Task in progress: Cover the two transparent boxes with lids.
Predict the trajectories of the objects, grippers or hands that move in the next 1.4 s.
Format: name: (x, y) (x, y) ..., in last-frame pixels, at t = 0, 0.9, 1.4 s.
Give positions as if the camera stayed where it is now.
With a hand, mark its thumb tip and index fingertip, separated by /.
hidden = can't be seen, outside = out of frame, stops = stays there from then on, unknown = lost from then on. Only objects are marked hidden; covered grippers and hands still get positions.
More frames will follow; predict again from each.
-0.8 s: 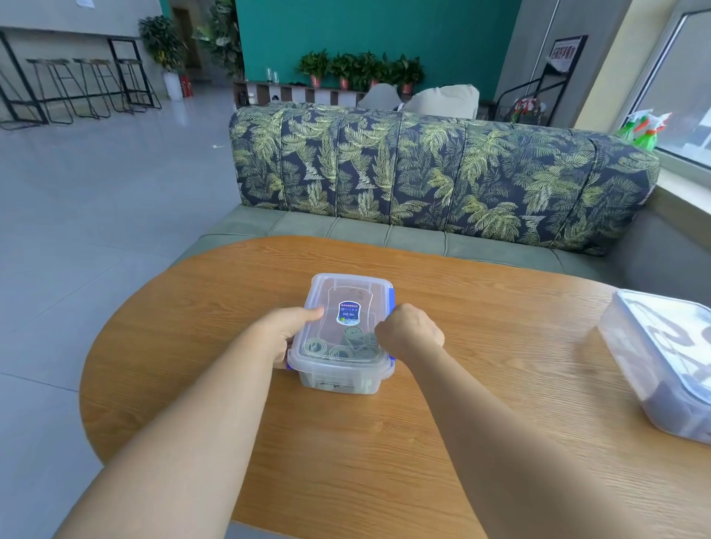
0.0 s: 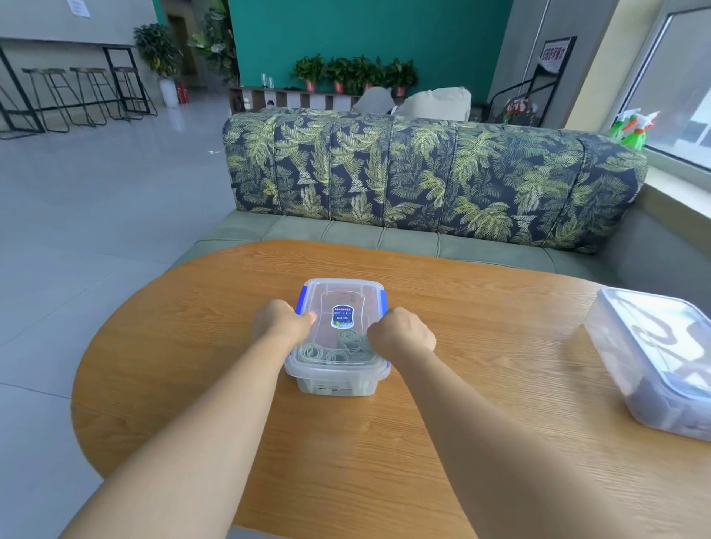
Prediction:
small clear lidded box with blue latches: (340, 336) (494, 342) (532, 344)
left hand: (310, 313)/(295, 328) (454, 316)/(443, 329) (496, 316)/(485, 329)
right hand: (387, 330)/(383, 334) (550, 346)/(544, 348) (673, 328)/(710, 333)

